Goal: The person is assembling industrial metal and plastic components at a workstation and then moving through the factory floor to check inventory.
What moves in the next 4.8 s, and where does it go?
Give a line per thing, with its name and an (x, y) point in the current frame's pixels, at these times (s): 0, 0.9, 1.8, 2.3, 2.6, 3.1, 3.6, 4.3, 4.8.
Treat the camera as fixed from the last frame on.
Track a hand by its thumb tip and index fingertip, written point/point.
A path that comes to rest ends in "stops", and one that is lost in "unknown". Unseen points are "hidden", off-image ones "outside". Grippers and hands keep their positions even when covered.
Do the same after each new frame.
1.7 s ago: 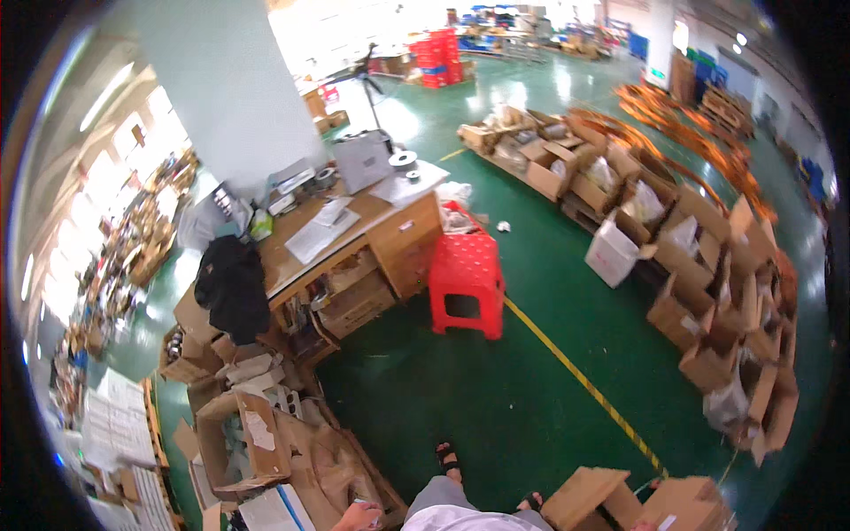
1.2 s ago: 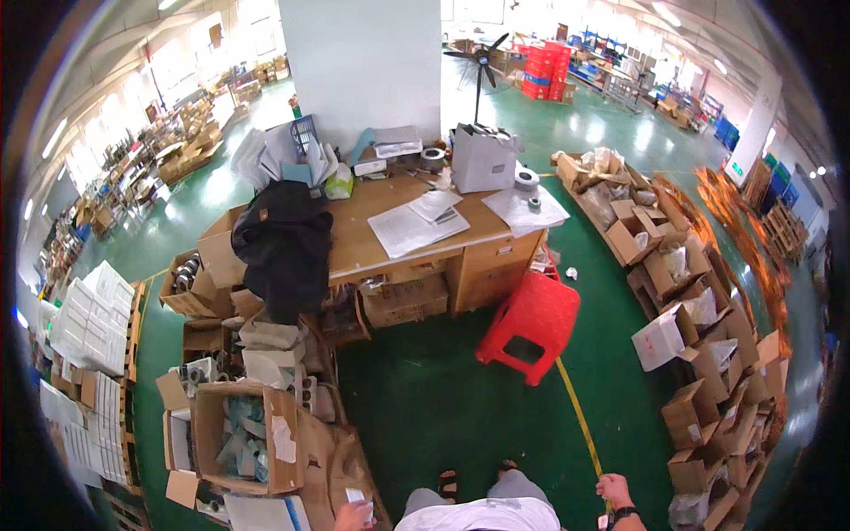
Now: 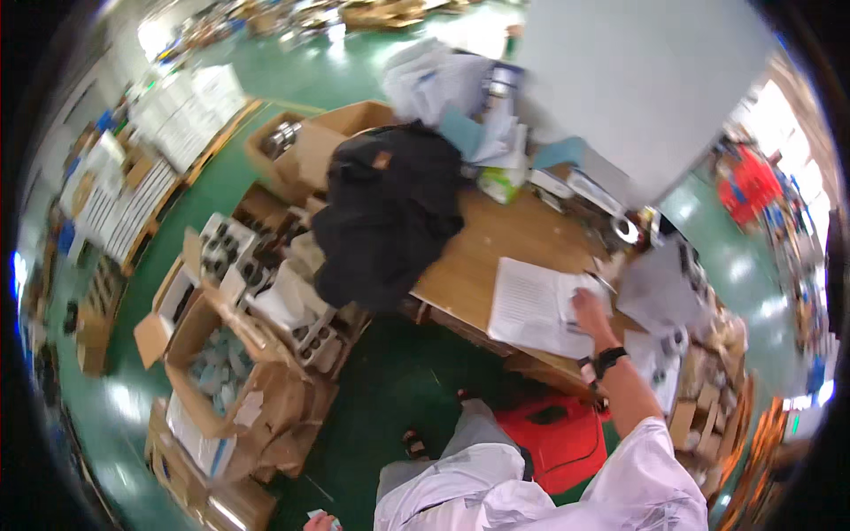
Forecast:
knife with black and yellow handle: hidden hidden (379, 358) outside outside outside outside hidden hidden
small white paper labels: (321, 518) outside outside outside outside outside hidden hidden hidden
left hand: (327, 523)/(327, 518) outside outside outside outside outside outside outside unknown
right hand: (563, 304)/(566, 296) (546, 219)/(547, 205) (406, 368)/(395, 353) outside outside outside outside unknown

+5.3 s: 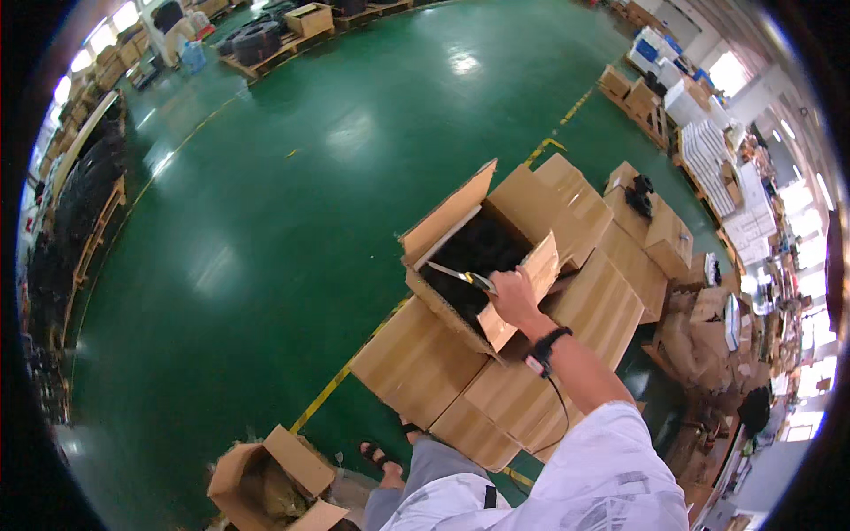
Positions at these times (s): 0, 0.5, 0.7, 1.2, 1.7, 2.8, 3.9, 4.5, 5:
knife with black and yellow handle: (465, 276) (559, 333) (550, 337) (518, 428) (469, 447) (535, 496) (479, 444) (515, 469) (572, 480)
small white paper labels: hidden hidden hidden (234, 368) (254, 397) (267, 408) (270, 418) (315, 472) (338, 482)
left hand: outside (251, 495)/(248, 485) (224, 454)/(224, 445) (236, 381)/(241, 380) (258, 401)/(260, 404) (272, 413)/(274, 415) (276, 419)/(278, 419) (322, 472)/(322, 471) (342, 484)/(345, 485)
right hand: (490, 291)/(494, 284) (552, 349)/(560, 351) (543, 349)/(549, 353) (509, 433)/(512, 437) (463, 463)/(473, 461) (523, 506)/(519, 513) (473, 461)/(482, 460) (508, 480)/(515, 477) (569, 493)/(575, 486)

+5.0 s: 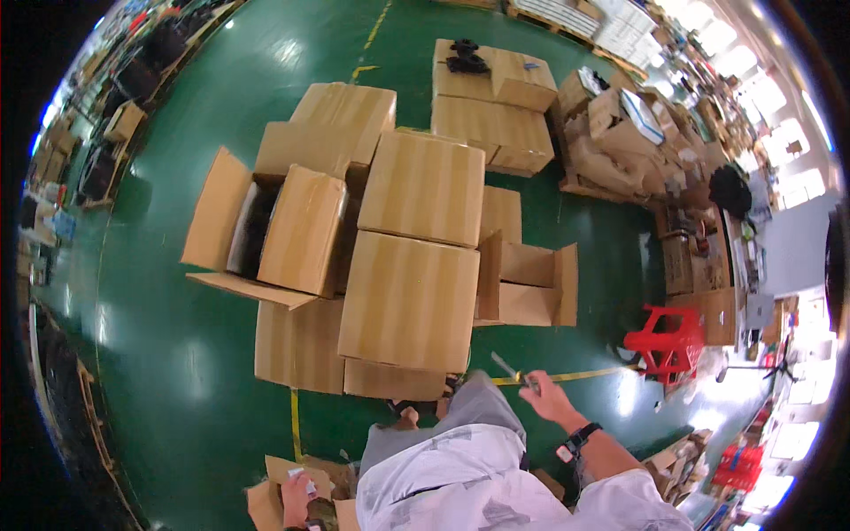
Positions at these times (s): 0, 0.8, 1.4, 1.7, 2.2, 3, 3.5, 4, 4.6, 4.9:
knife with black and yellow handle: (515, 374) (399, 239) (396, 239) (397, 238) (447, 243) (474, 252) (413, 329) (410, 330) (428, 218) (440, 199)
small white paper labels: (301, 479) hidden hidden hidden (456, 510) (477, 511) (470, 519) (478, 503) (481, 487) (472, 481)
left hand: (305, 480)/(310, 479) (380, 504)/(377, 500) (403, 510)/(398, 507) (410, 511)/(405, 508) (438, 512)/(434, 510) (464, 511)/(464, 506) (470, 517)/(470, 510) (474, 501)/(475, 495) (475, 483)/(474, 477) (467, 476)/(468, 472)
right hand: (518, 390)/(527, 377) (415, 235)/(411, 235) (413, 234)/(410, 236) (413, 231)/(410, 234) (458, 235)/(458, 236) (486, 250)/(470, 249) (423, 319)/(410, 325) (421, 317)/(410, 324) (439, 207)/(431, 214) (453, 183)/(440, 193)

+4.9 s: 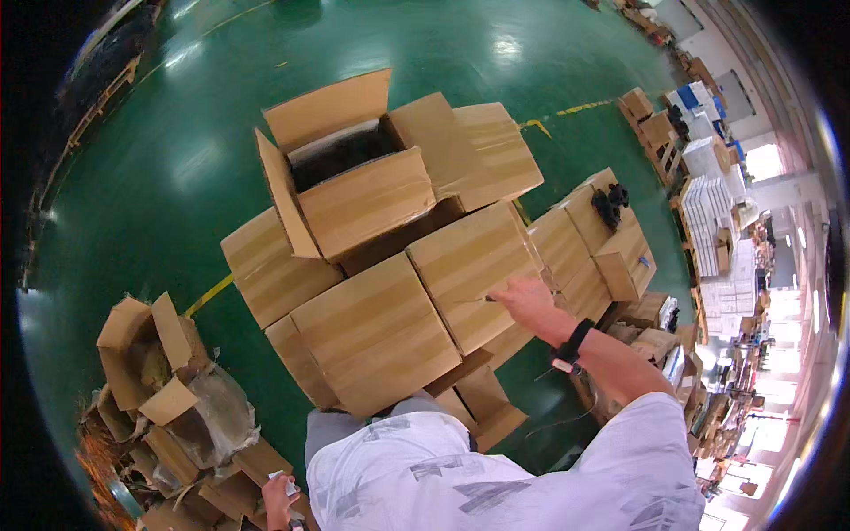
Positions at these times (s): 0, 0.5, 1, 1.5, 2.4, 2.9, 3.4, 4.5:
knife with black and yellow handle: (489, 299) (472, 299) (530, 262) (545, 239) (528, 252) (548, 275) (555, 302) (425, 298)
small white paper labels: (283, 482) (290, 489) (287, 493) (276, 485) (238, 485) (241, 483) (233, 474) (190, 413)
left hand: (283, 476)/(286, 473) (285, 479)/(289, 475) (282, 485)/(284, 482) (275, 480)/(276, 478) (250, 495)/(240, 485) (248, 489)/(240, 481) (233, 483)/(221, 470) (189, 406)/(192, 403)
right hand: (510, 300)/(494, 294) (490, 299)/(475, 294) (542, 264)/(531, 261) (554, 249)/(552, 240) (537, 253)/(531, 251) (561, 278)/(557, 271) (563, 306)/(560, 300) (422, 323)/(436, 305)

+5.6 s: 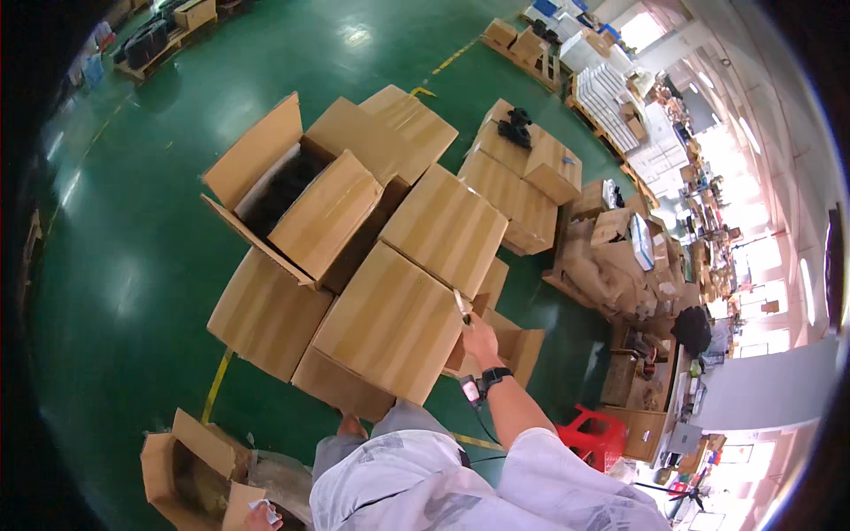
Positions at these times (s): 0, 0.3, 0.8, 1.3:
knife with black and yellow handle: (462, 309) (476, 325) (371, 361) (185, 267)
small white paper labels: (266, 510) (279, 529) (176, 470) (123, 425)
left hand: (262, 505)/(261, 499) (260, 508)/(261, 504) (173, 467)/(179, 465) (117, 411)/(119, 407)
right hand: (464, 325)/(472, 311) (481, 344)/(487, 330) (369, 379)/(374, 367) (188, 270)/(187, 279)

